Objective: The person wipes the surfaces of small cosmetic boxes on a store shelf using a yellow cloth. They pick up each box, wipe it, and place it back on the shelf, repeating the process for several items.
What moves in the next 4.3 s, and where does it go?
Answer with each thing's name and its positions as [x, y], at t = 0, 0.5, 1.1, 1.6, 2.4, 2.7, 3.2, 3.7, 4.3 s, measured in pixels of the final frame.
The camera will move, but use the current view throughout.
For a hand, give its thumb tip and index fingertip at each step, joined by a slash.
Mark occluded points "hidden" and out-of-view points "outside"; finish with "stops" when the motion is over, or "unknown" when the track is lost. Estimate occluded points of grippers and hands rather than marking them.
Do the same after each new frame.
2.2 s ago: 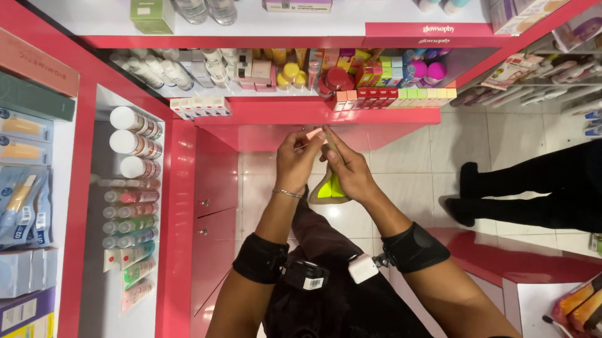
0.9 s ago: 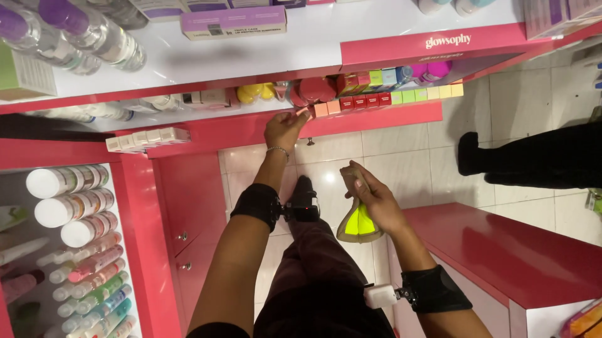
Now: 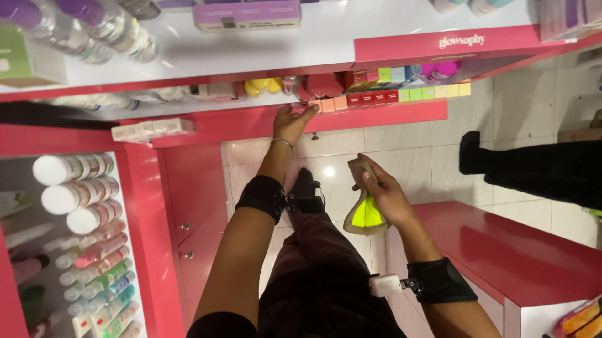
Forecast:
yellow cloth with gray edge: [365, 210] [327, 197] [327, 185] [324, 216] [335, 325] outside outside outside outside
small white cosmetic box: [187, 125] [187, 125] [187, 125] [213, 132] [327, 303] [334, 316] outside outside outside
left hand: [316, 106]/[290, 106] [218, 137]/[204, 126] [193, 131]/[193, 118] [219, 135]/[207, 113] [331, 298]/[324, 274] [337, 311]/[333, 295] outside/[350, 324] outside outside
right hand: [364, 172]/[358, 157] [316, 161]/[312, 148] [318, 144]/[317, 130] [321, 176]/[322, 155] [332, 295]/[332, 261] outside/[357, 315] outside outside outside

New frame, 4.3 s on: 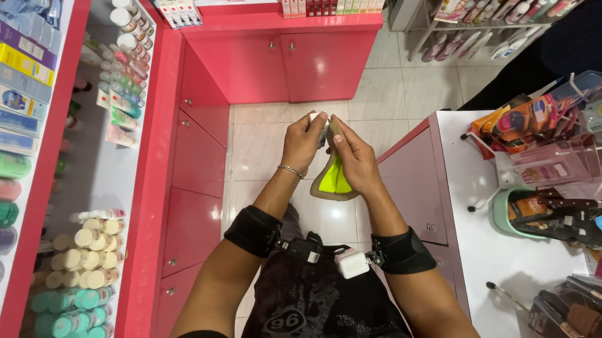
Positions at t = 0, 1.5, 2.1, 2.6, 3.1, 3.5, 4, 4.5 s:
yellow cloth with gray edge: [333, 178] [343, 133] [315, 94] [317, 85] [311, 101] [310, 110] [314, 93] [312, 92]
small white cosmetic box: [319, 123] [330, 80] [303, 20] [298, 15] [292, 33] [294, 40] [299, 24] [296, 20]
left hand: [323, 115]/[327, 128] [320, 101]/[328, 103] [307, 52]/[310, 58] [302, 46]/[305, 51] [297, 57]/[300, 67] [299, 67]/[301, 72] [299, 58]/[304, 60] [298, 53]/[300, 56]
right hand: [336, 137]/[332, 118] [327, 115]/[332, 92] [313, 59]/[313, 51] [309, 49]/[307, 43] [304, 68]/[305, 58] [305, 77]/[305, 69] [307, 60]/[305, 54] [307, 59]/[304, 53]

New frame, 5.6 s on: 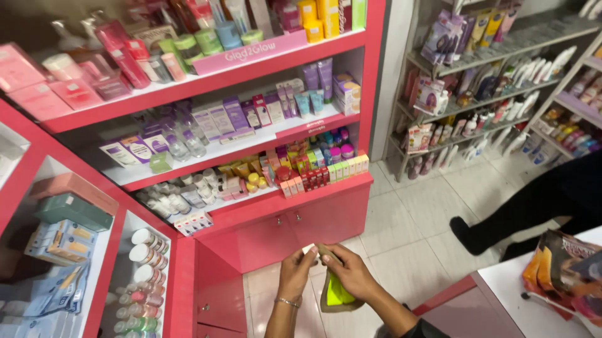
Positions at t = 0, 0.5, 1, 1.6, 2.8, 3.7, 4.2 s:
yellow cloth with gray edge: [338, 291] [340, 302] [334, 318] [319, 316] [323, 301] [320, 307] [320, 309]
small white cosmetic box: [309, 251] [319, 260] [310, 273] [288, 270] [288, 254] [296, 257] [293, 255]
left hand: [313, 248]/[317, 247] [322, 258]/[326, 259] [314, 272]/[315, 273] [293, 269]/[291, 271] [292, 253]/[294, 251] [297, 257]/[290, 246] [293, 254]/[294, 248]
right hand: [323, 258]/[318, 249] [330, 268]/[324, 256] [325, 283]/[319, 272] [306, 282]/[298, 270] [309, 269]/[301, 258] [305, 264]/[302, 267] [304, 263]/[302, 267]

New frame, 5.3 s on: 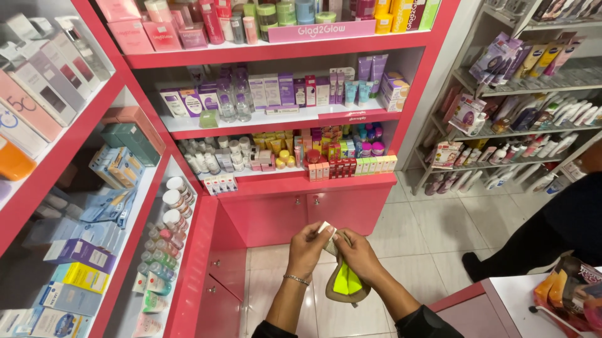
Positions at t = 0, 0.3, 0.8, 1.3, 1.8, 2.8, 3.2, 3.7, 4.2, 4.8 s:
yellow cloth with gray edge: [346, 281] [352, 271] [362, 273] [361, 248] [365, 247] [368, 265] [370, 261] [370, 272] [365, 276] [360, 308]
small white cosmetic box: [326, 230] [327, 226] [328, 232] [337, 220] [342, 217] [337, 232] [339, 235] [335, 237] [327, 240] [329, 269]
left hand: [329, 228]/[325, 223] [334, 228]/[324, 216] [330, 232]/[326, 229] [344, 220]/[336, 216] [347, 218]/[343, 214] [343, 232]/[337, 228] [346, 235]/[337, 228] [341, 236]/[335, 229] [334, 242]/[328, 238] [337, 272]/[329, 262]
right hand: [335, 235]/[332, 242] [336, 232]/[332, 232] [339, 243]/[338, 236] [351, 226]/[349, 213] [355, 223]/[352, 213] [354, 231]/[347, 225] [354, 222]/[348, 225] [351, 231]/[352, 237] [344, 238]/[343, 245] [338, 270]/[335, 270]

